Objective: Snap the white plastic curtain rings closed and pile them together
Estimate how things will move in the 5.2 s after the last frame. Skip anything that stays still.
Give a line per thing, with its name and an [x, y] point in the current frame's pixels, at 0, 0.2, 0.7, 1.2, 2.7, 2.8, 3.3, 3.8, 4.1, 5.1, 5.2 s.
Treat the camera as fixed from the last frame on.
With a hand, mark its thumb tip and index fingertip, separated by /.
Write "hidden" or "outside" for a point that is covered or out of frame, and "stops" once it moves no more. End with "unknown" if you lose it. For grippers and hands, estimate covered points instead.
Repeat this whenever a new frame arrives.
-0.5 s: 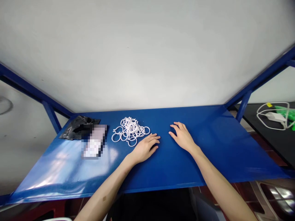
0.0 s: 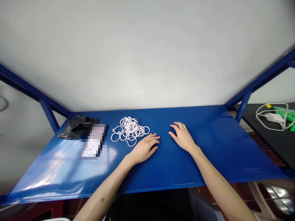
white plastic curtain ring: hidden hidden hidden hidden [157, 140] [157, 140] [157, 142] [157, 142] [176, 128] [178, 127] [178, 127]
left hand: [157, 147]/[160, 144] [157, 147]/[160, 144] [156, 147]/[160, 144] [140, 132]/[141, 127] [153, 138]/[154, 135] [154, 138]/[154, 138] [155, 140]/[156, 140] [155, 141]/[155, 140] [131, 127]/[130, 125] [155, 141]/[155, 141] [155, 140]/[155, 141]
right hand: [170, 131]/[170, 125] [170, 131]/[170, 125] [171, 131]/[170, 125] [170, 132]/[170, 126] [159, 139]/[157, 138] [159, 139]/[157, 139] [158, 141]/[157, 142] [159, 140]/[157, 141] [178, 125]/[176, 125] [161, 139]/[158, 137] [160, 139]/[157, 139]

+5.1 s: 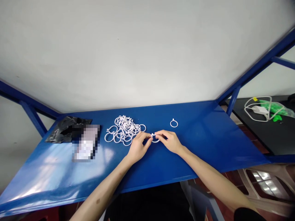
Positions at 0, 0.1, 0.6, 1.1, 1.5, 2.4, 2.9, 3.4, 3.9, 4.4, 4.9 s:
white plastic curtain ring: [155, 138] [154, 138] [154, 143] [176, 122] stops
white plastic curtain ring: hidden hidden hidden hidden hidden [154, 138] [153, 138] [154, 139] [179, 122] stops
left hand: [151, 138]/[151, 138] [151, 138]/[151, 138] [149, 139]/[150, 142] [127, 125]/[124, 120] [128, 124]/[128, 123] [151, 135]/[152, 134] [150, 136]/[152, 136] [151, 136]/[152, 137] [135, 134]/[136, 132] [155, 144]/[154, 148] [151, 138]/[152, 134]
right hand: [157, 136]/[154, 135] [156, 136]/[154, 137] [154, 142]/[152, 143] [174, 119]/[173, 121] [173, 120]/[172, 119] [157, 134]/[155, 135] [155, 137]/[153, 139] [155, 138]/[152, 138] [177, 118]/[176, 116] [153, 139]/[152, 138] [157, 136]/[157, 137]

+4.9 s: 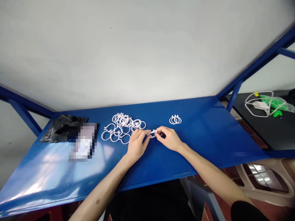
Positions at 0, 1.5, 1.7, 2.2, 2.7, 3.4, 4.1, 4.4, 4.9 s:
white plastic curtain ring: [153, 134] [174, 117] [174, 118] [175, 118] [175, 118] [175, 118] hidden hidden hidden
white plastic curtain ring: hidden hidden hidden [150, 130] [153, 133] [151, 139] [178, 118] [175, 116] hidden
left hand: [150, 136]/[151, 132] [137, 128]/[138, 127] [139, 130]/[141, 129] [148, 137]/[150, 136] [148, 135]/[148, 132] [149, 136]/[151, 134] [140, 130]/[142, 129] [144, 133]/[146, 130] [150, 138]/[152, 136]
right hand: [156, 134]/[156, 134] [176, 115]/[175, 115] [177, 115]/[176, 113] [153, 135]/[151, 128] [156, 133]/[154, 131] [153, 139]/[149, 139] [179, 114]/[179, 113] [179, 114]/[177, 112] [156, 132]/[155, 130]

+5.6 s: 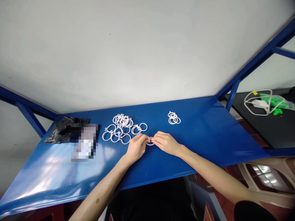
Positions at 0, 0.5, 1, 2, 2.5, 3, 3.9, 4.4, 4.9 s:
white plastic curtain ring: [150, 141] [174, 118] hidden hidden hidden hidden hidden hidden hidden
white plastic curtain ring: [143, 127] [143, 127] [150, 131] [152, 137] [157, 131] [177, 117] hidden hidden hidden
white plastic curtain ring: hidden hidden hidden hidden hidden [138, 129] [149, 132] [156, 131] [153, 138]
white plastic curtain ring: hidden hidden hidden hidden hidden hidden [145, 133] [140, 130] [138, 129]
left hand: [146, 138]/[149, 141] [142, 131]/[142, 126] [145, 134]/[147, 132] [148, 135]/[149, 137] [149, 135]/[147, 130] [139, 132]/[141, 132] [149, 138]/[149, 138] [143, 133]/[144, 134] [149, 136]/[151, 136]
right hand: [152, 142]/[149, 142] [172, 116]/[170, 116] [165, 122]/[163, 119] [153, 136]/[150, 137] [158, 128]/[156, 130] [176, 115]/[176, 113] [152, 136]/[151, 133] [157, 129]/[158, 129] [152, 136]/[153, 137]

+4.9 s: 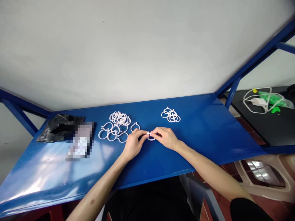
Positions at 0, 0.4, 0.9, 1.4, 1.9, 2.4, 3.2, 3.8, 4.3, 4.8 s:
white plastic curtain ring: [151, 136] [151, 139] [178, 114] [176, 115] hidden hidden hidden hidden hidden hidden
white plastic curtain ring: [135, 128] [135, 128] [135, 128] [139, 128] [146, 130] [151, 136] [151, 139] [150, 143] [153, 132] [175, 115]
left hand: [148, 134]/[149, 135] [147, 136]/[149, 139] [139, 131]/[138, 130] [140, 132]/[141, 133] [148, 136]/[148, 135] [146, 132]/[147, 133] [145, 135]/[148, 139] [142, 137]/[147, 140] [143, 131]/[143, 131] [123, 121]/[122, 122]
right hand: [151, 135]/[152, 136] [150, 139]/[151, 142] [178, 111]/[177, 111] [179, 111]/[177, 112] [152, 129]/[150, 126] [151, 132]/[151, 132] [152, 135]/[148, 137] [151, 139]/[149, 142] [153, 129]/[152, 128] [172, 112]/[173, 108]

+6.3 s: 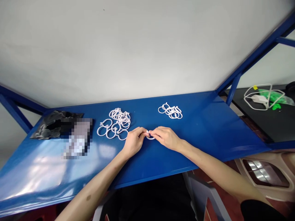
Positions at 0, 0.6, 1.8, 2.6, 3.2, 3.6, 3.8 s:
white plastic curtain ring: [151, 135] [175, 112] hidden hidden hidden hidden hidden
white plastic curtain ring: hidden hidden [151, 128] [151, 135] [158, 123] [174, 110] [173, 110]
left hand: [146, 131]/[148, 135] [132, 123]/[129, 118] [153, 137]/[155, 136] [146, 133]/[149, 134] [138, 122]/[135, 117] [130, 124]/[130, 118] [128, 122]/[129, 115]
right hand: [152, 135]/[149, 136] [172, 109]/[171, 109] [153, 128]/[153, 128] [151, 134]/[150, 136] [158, 120]/[157, 121] [175, 106]/[174, 105] [176, 106]/[175, 103]

